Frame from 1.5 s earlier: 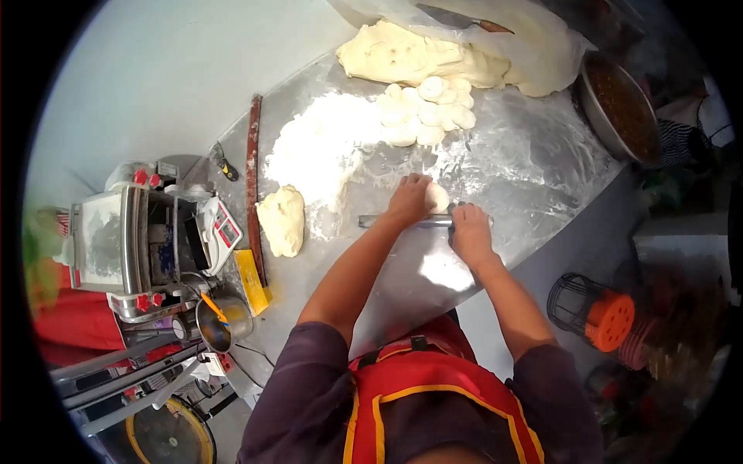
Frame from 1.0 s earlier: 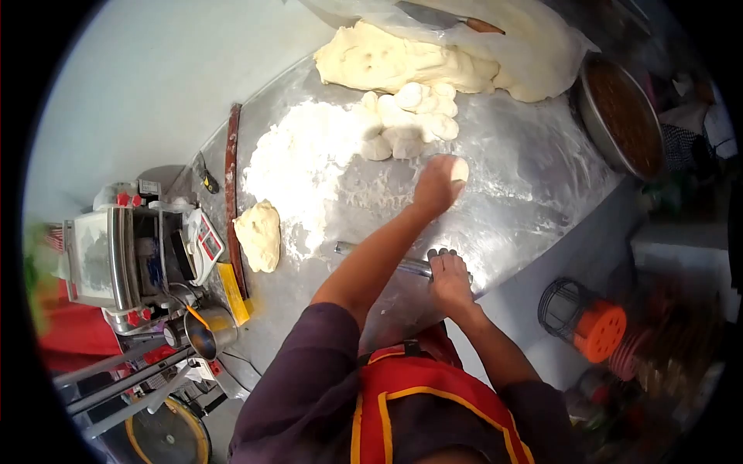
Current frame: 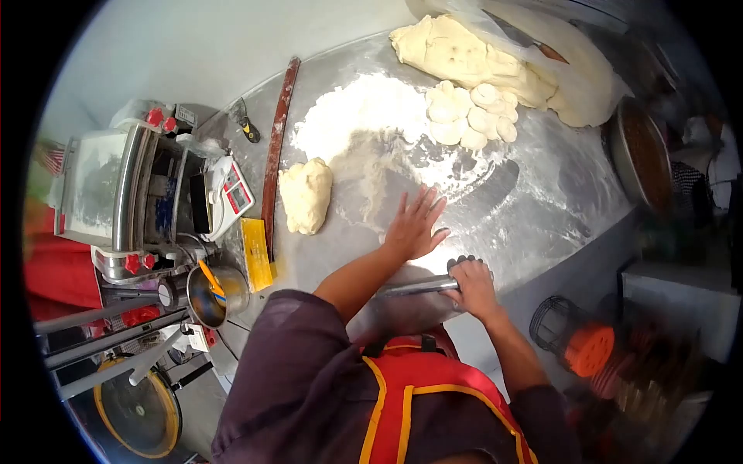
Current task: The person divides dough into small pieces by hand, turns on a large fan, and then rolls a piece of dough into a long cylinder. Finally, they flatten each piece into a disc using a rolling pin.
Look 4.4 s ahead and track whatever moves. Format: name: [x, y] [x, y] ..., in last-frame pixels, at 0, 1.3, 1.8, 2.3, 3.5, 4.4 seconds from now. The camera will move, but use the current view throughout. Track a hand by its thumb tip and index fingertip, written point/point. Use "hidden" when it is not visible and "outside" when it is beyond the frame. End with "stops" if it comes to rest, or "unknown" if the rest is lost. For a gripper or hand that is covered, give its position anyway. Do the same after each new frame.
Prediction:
metal rolling pin: [427, 285] [424, 284] [413, 276] [279, 238] [293, 224] [293, 224]
flat dough disc: [420, 241] [425, 251] [472, 131] stops
large piece of dough: [305, 195] [305, 195] [305, 195] [305, 195] [420, 248] [422, 260]
left hand: [446, 232]/[442, 200] [425, 251]/[420, 236] [424, 235]/[421, 206] [287, 266]/[277, 266] [402, 225]/[402, 213] [428, 230]/[421, 231]
right hand: [446, 293]/[452, 273] [442, 295]/[445, 281] [433, 284]/[435, 269] [311, 190]/[317, 157] [441, 221]/[441, 224] [441, 238]/[442, 242]

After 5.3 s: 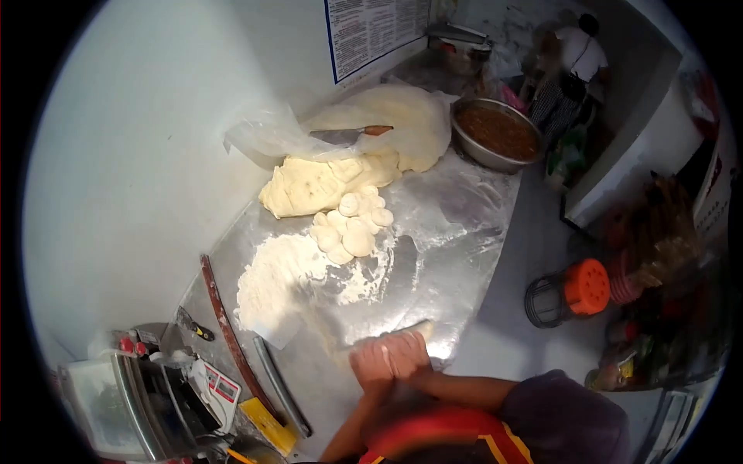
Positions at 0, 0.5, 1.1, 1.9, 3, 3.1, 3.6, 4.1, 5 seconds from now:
large piece of dough: [389, 347] [374, 316] [374, 326] [396, 348] [373, 315] [377, 323] [381, 331] [386, 337] [392, 340]
left hand: [388, 349]/[380, 344] [365, 302]/[360, 303] [368, 325]/[356, 322] [370, 334]/[353, 320] [355, 299]/[342, 293] [368, 321]/[361, 316] [361, 318]/[342, 307] [368, 364]/[353, 352] [388, 352]/[375, 340]
right hand: [387, 352]/[386, 342] [371, 298]/[378, 295] [373, 325]/[370, 311] [410, 367]/[402, 347] [362, 294]/[360, 275] [376, 318]/[369, 303] [362, 319]/[354, 301] [372, 363]/[365, 340] [387, 350]/[380, 328]

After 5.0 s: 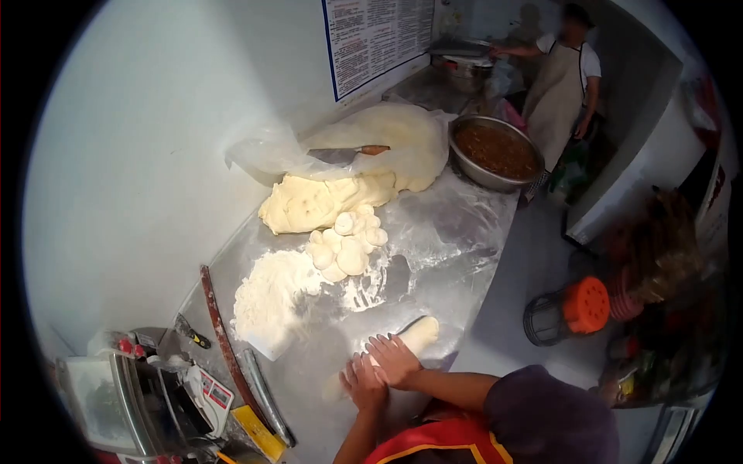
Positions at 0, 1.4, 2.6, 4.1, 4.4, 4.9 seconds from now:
large piece of dough: [382, 357] [392, 361] [365, 349] [365, 359] [370, 357] [382, 367]
left hand: [376, 368]/[364, 356] [393, 380]/[375, 368] [356, 340]/[336, 332] [362, 385]/[348, 367] [362, 360]/[344, 346] [364, 397]/[345, 384]
right hand: [375, 367]/[369, 345] [412, 364]/[402, 342] [371, 337]/[357, 323] [366, 381]/[356, 361] [373, 352]/[364, 330] [395, 377]/[381, 359]

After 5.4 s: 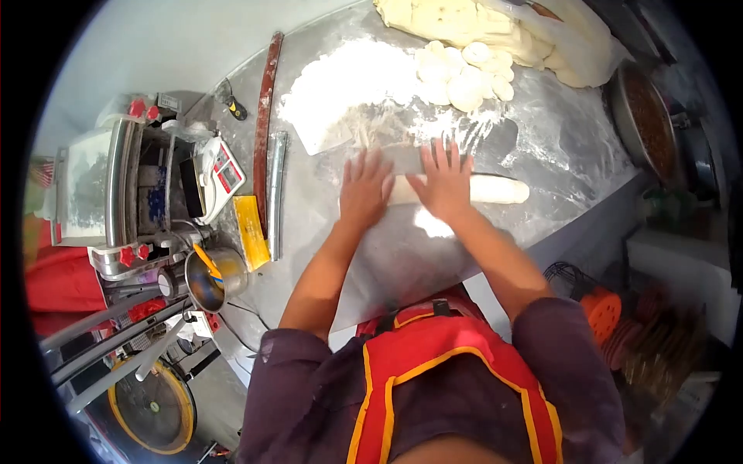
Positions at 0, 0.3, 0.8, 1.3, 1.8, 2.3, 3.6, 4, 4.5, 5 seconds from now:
large piece of dough: [439, 188] [439, 225] [444, 221] [440, 221] [442, 221] [396, 216] [391, 213] stops
small dough piece: hidden hidden hidden hidden hidden hidden [477, 198] [494, 169] [480, 146] [484, 145]
left hand: [389, 181]/[384, 158] [391, 188]/[376, 162] [434, 155]/[417, 130] [396, 207]/[396, 197] [429, 241]/[429, 210] [399, 234]/[402, 194] [467, 212]/[460, 207] [466, 193]/[446, 176] [449, 210]/[439, 180] [448, 211]/[443, 199]
right hand: [411, 182]/[425, 150] [436, 258]/[438, 224] [463, 244]/[468, 216] [472, 165]/[485, 149] [498, 237]/[513, 206] [463, 232]/[464, 203] [469, 208]/[468, 199] [482, 176]/[481, 163] [465, 166]/[476, 144] [450, 207]/[450, 196]

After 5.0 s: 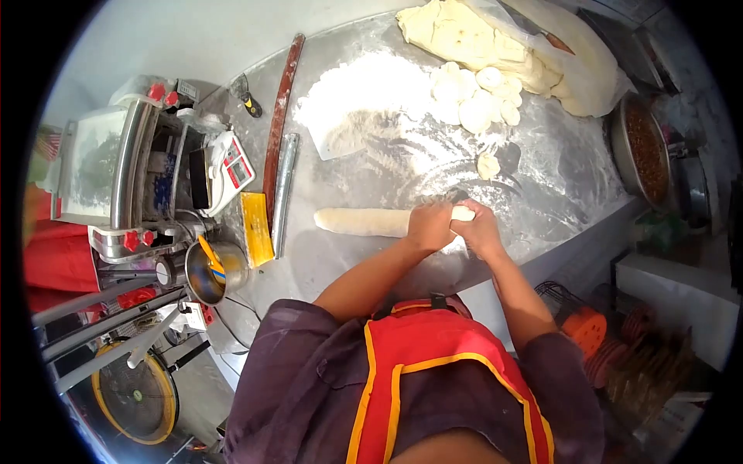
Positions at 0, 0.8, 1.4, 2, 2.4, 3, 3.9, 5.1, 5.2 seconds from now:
large piece of dough: [392, 222] [383, 221] [380, 222] [378, 219] [375, 218] [362, 181] [370, 221] [361, 218] [360, 218]
small dough piece: [463, 213] [481, 206] [493, 200] stops
small dough piece: hidden hidden [443, 217] [457, 217] [457, 163] [461, 170] stops
small dough piece: hidden hidden hidden hidden hidden hidden [423, 216] [461, 207] [464, 206]
left hand: [451, 225]/[447, 213] [435, 235]/[426, 204] [439, 231]/[434, 210] [434, 216]/[428, 214] [423, 226]/[406, 192] [382, 164]/[364, 139] [420, 233]/[409, 212] [399, 227]/[389, 203] [402, 230]/[393, 206]
right hand: [453, 222]/[454, 212] [480, 202]/[492, 184] [430, 227]/[433, 211] [446, 222]/[445, 211] [450, 171]/[464, 154] [397, 161]/[406, 133] [411, 225]/[414, 209] [425, 214]/[437, 189] [401, 222]/[409, 197]

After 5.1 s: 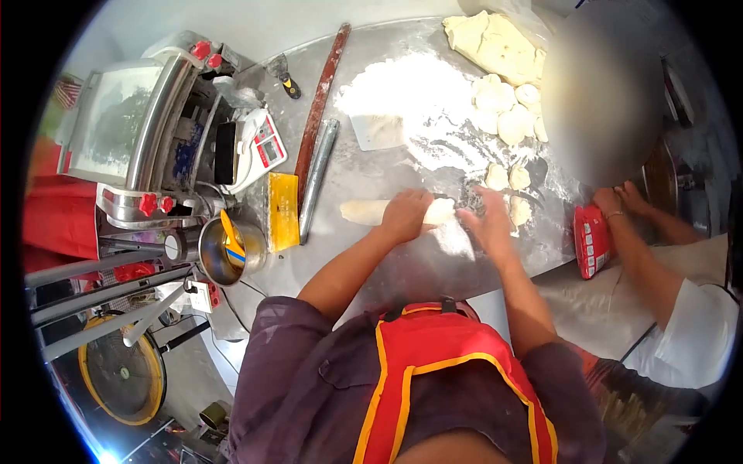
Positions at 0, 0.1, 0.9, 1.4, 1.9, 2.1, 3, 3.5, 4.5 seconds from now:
small dough piece: hidden [445, 210] [462, 208] [471, 176] stops
small dough piece: hidden hidden hidden hidden [448, 215] [454, 225] [470, 214] stops
small dough piece: hidden hidden hidden hidden hidden hidden [430, 214] [438, 211] [440, 167]
left hand: [434, 225]/[427, 201] [436, 228]/[430, 204] [434, 205]/[421, 200] [423, 223]/[415, 201] [440, 226]/[432, 220] [439, 229]/[428, 224] [427, 233]/[418, 213] [411, 208]/[405, 206] [420, 221]/[411, 210]
right hand: [462, 214]/[475, 192] [440, 220]/[448, 196] [448, 214]/[454, 197] [444, 205]/[453, 182] [439, 225]/[440, 212] [443, 233]/[444, 220] [420, 226]/[423, 211] [428, 217]/[428, 202] [415, 221]/[413, 206]

